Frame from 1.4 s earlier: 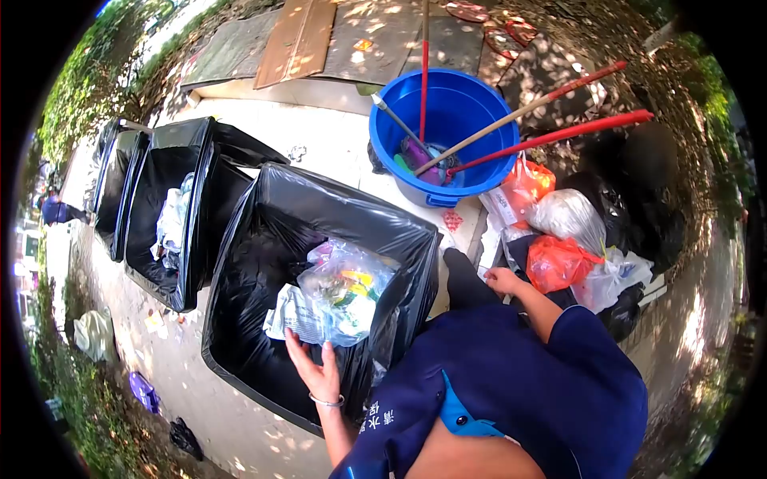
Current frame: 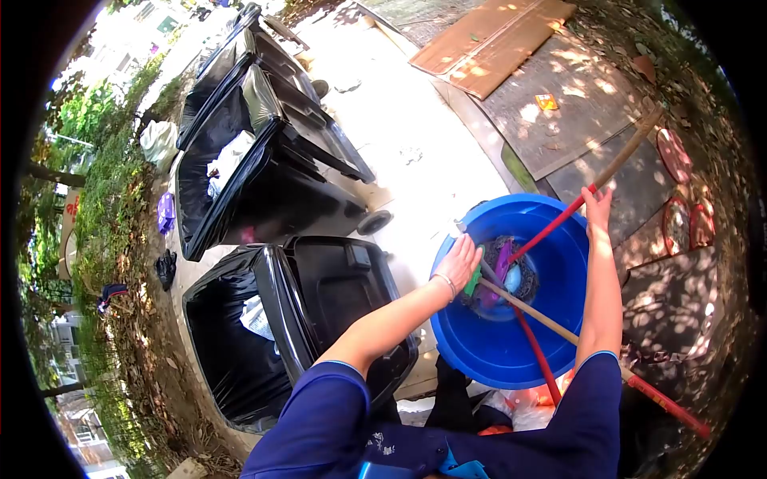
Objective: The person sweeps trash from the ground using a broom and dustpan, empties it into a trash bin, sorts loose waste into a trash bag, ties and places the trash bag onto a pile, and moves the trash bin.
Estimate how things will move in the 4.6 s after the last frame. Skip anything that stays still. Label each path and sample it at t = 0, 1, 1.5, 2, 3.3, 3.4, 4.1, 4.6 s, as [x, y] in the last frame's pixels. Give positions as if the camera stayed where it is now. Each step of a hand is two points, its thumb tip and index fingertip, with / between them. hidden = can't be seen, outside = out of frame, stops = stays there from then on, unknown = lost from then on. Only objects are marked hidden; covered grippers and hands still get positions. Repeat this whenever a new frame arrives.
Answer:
purple broom with red handle: [551, 228] [613, 336] [623, 410] [145, 197] [158, 350] [153, 341] [134, 348] [115, 317]
teal dustpan with long gray handle: [508, 278] [568, 313] outside [107, 422] [198, 378] [195, 378] [167, 350] [159, 329]
left hand: [471, 267]/[478, 247] [400, 304]/[399, 296] [221, 353]/[217, 355] [139, 431]/[135, 435] [211, 450]/[211, 451] [204, 445]/[205, 445] [182, 385]/[184, 386] [163, 348]/[165, 347]
right hand: [585, 187]/[605, 187] [694, 395]/[700, 386] unknown

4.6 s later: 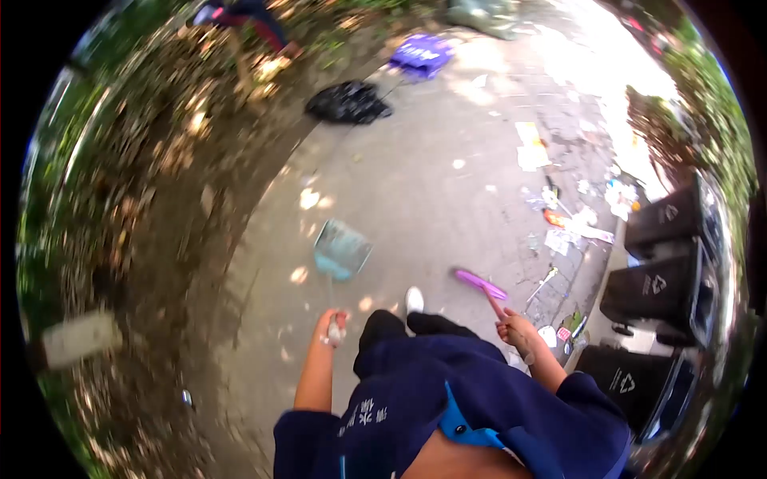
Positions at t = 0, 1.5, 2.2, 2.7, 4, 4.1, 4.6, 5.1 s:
purple broom with red handle: [493, 303] [447, 203] [445, 204] [444, 204] [388, 122] [382, 138] [418, 159] [541, 121]
teal dustpan with long gray handle: [342, 250] [364, 197] [364, 198] [364, 199] [342, 164] [340, 163] [358, 163] [442, 129]
left hand: [330, 309]/[339, 314] [339, 197]/[337, 200] [338, 199]/[336, 200] [336, 198]/[333, 198] [316, 173]/[317, 177] [318, 170]/[319, 175] [329, 178]/[330, 182] [402, 132]/[402, 136]
right hand: [499, 323]/[502, 309] [418, 256]/[431, 249] [415, 255]/[429, 248] [415, 254]/[427, 249] [403, 166]/[408, 158] [416, 192]/[416, 178] [462, 234]/[464, 223] [540, 161]/[543, 161]

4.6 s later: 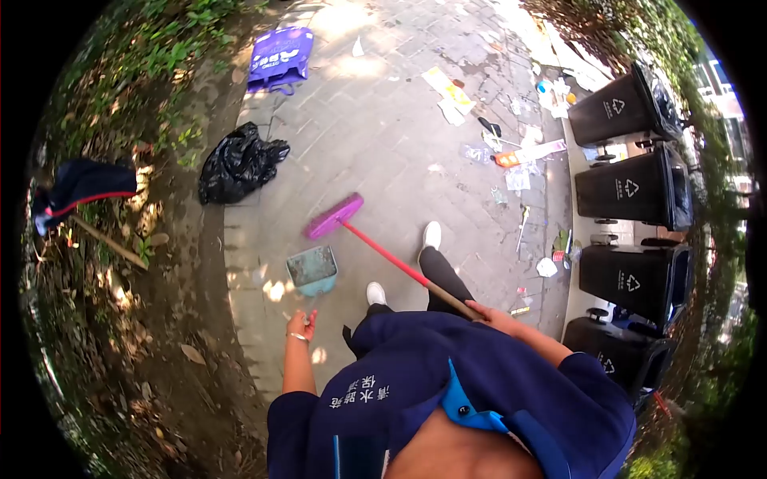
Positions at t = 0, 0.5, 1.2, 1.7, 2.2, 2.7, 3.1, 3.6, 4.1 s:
purple broom with red handle: [381, 250] [480, 102] [488, 109] [541, 132] [560, 154] [512, 108] [509, 122] [582, 175] [682, 257]
teal dustpan with long gray handle: [313, 271] [373, 176] [455, 90] [493, 95] [517, 90] [508, 80] [520, 90] [634, 125] [729, 211]
long pink and orange wrapper: [530, 153] [530, 153] [530, 153] [530, 153] [530, 153] [489, 96] [492, 104] [600, 126] [727, 209]
yellow and white wrapper: [448, 90] [448, 90] [434, 109] [455, 127] [480, 123] hidden hidden hidden hidden
left hand: [303, 311]/[304, 310] [340, 223]/[341, 224] [436, 90]/[436, 93] [466, 89]/[464, 91] [505, 77]/[504, 80] [508, 86]/[503, 90] [507, 82]/[507, 89] [584, 84]/[583, 96] [689, 177]/[688, 183]
right hand: [474, 321]/[466, 299] [502, 164]/[500, 155] [512, 163]/[510, 156] [550, 194]/[550, 194] [541, 163]/[545, 174] [506, 131]/[507, 144] [479, 150]/[491, 156] [506, 232]/[526, 233] [601, 266]/[616, 275]

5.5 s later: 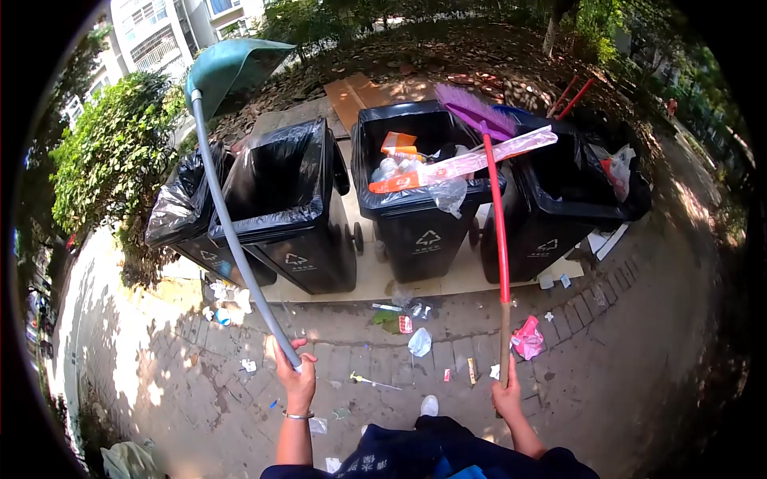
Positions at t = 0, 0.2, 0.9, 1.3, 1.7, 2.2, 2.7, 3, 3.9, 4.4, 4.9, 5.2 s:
purple broom with red handle: [497, 210] [502, 209] [209, 317] [221, 405] [198, 371] [159, 323] [179, 323] [165, 323] [167, 307] [162, 273] [185, 299] [175, 320]
teal dustpan with long gray handle: [234, 72] [164, 122] [218, 451] [236, 466] [206, 456] [169, 418] [137, 359] [138, 337] [139, 337] [141, 326] [144, 318] [141, 325]
small blue cup: [223, 317] [223, 317] [223, 317] [223, 317] [223, 317] [223, 317] [226, 320] [284, 346] stops
clear plastic bag with green print: hidden hidden hidden [206, 255] [206, 255] [206, 255] [206, 255] [206, 255] [207, 295] [210, 346] stops
left hand: [304, 358]/[276, 334] [277, 382]/[246, 362] outside outside [223, 478]/[225, 477] [167, 442]/[173, 440] [134, 389]/[137, 387] [132, 364]/[135, 363] [132, 354]/[134, 354] [131, 349]/[133, 349] stops
right hand: [495, 384]/[510, 356] [488, 389]/[505, 361] [335, 426]/[334, 416] [287, 415]/[288, 409] [230, 371]/[234, 370] [178, 330]/[176, 326] [188, 334]/[191, 329] [157, 339]/[165, 333] [161, 345]/[163, 333] [155, 318]/[165, 316] [176, 347]/[186, 347] [167, 369]/[172, 359]

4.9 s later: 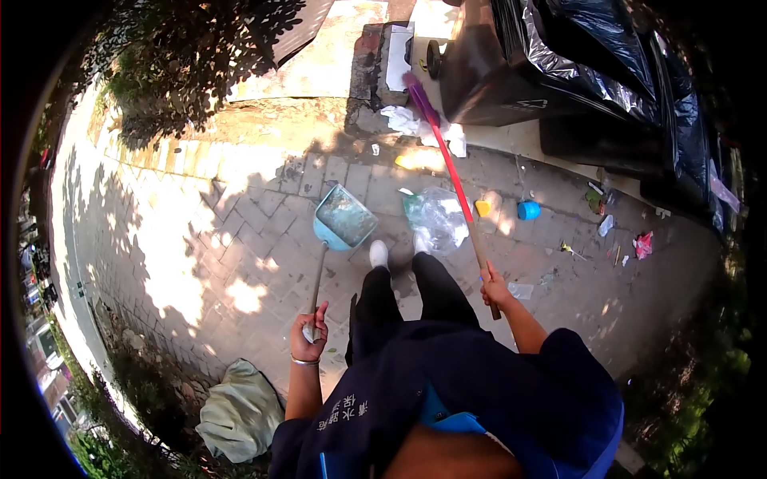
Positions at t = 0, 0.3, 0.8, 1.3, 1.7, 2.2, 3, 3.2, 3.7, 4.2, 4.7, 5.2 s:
purple broom with red handle: [449, 162] [453, 213] [459, 205] [420, 218] [503, 242] [568, 269] [491, 279] [472, 285] [533, 345] [501, 318] [477, 304] [569, 351]
teal dustpan with long gray handle: [343, 219] [331, 239] [317, 255] [333, 252] [388, 241] [456, 249] [482, 231] [475, 235] [487, 255] [497, 255] [490, 250] [617, 317]
small blue cup: [529, 211] [529, 211] [529, 211] [529, 211] [529, 211] [537, 219] [478, 216] [450, 217] [463, 231] [471, 236] [471, 236] hidden
clear plastic bag with green print: [434, 219] [434, 219] [434, 219] [434, 219] [451, 231] [485, 249] [494, 241] [469, 240] [476, 258] [487, 259] [487, 257] [600, 305]
small yellow cup: [483, 208] [483, 208] [483, 208] [483, 208] [483, 208] [483, 208] [483, 208] [483, 208] [483, 208] [526, 288] hidden hidden
left hand: [309, 316]/[319, 307] [308, 312]/[310, 312] [297, 327]/[300, 323] [302, 314]/[304, 316] [345, 291]/[351, 293] [424, 271]/[429, 276] [473, 240]/[472, 245] [464, 247]/[463, 252] [464, 256]/[456, 261] [483, 262]/[476, 267] [475, 276]/[475, 278] [571, 328]/[569, 327]
right hand: [483, 270]/[486, 259] [501, 323]/[508, 302] [507, 282]/[498, 259] [481, 277]/[471, 259] [534, 299]/[531, 288] [554, 349]/[557, 339] [459, 354]/[472, 340] [441, 367]/[455, 352] [489, 389]/[496, 385] [458, 350]/[466, 349] [428, 371]/[440, 360] [486, 417]/[506, 409]

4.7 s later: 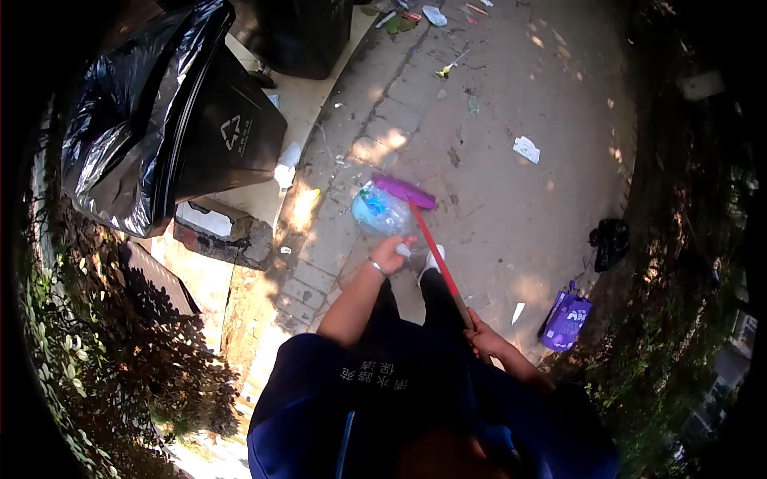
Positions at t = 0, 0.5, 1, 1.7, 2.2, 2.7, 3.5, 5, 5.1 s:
purple broom with red handle: [431, 245] [538, 154] outside hidden hidden [442, 59] [415, 61] [542, 91] [563, 116]
teal dustpan with long gray handle: [379, 210] [505, 81] outside hidden outside [472, 215] [571, 174] [611, 139] [614, 135]
clear plastic bag with green print: [387, 213] [485, 88] outside hidden hidden hidden hidden hidden hidden
left hand: [400, 237]/[405, 234] [482, 176]/[486, 169] unknown
right hand: [467, 334]/[471, 309] [557, 299]/[567, 266] [610, 78]/[619, 49] outside outside [540, 18]/[522, 10] [467, 14]/[450, 18] [546, 10]/[539, 16] [552, 37]/[547, 45]

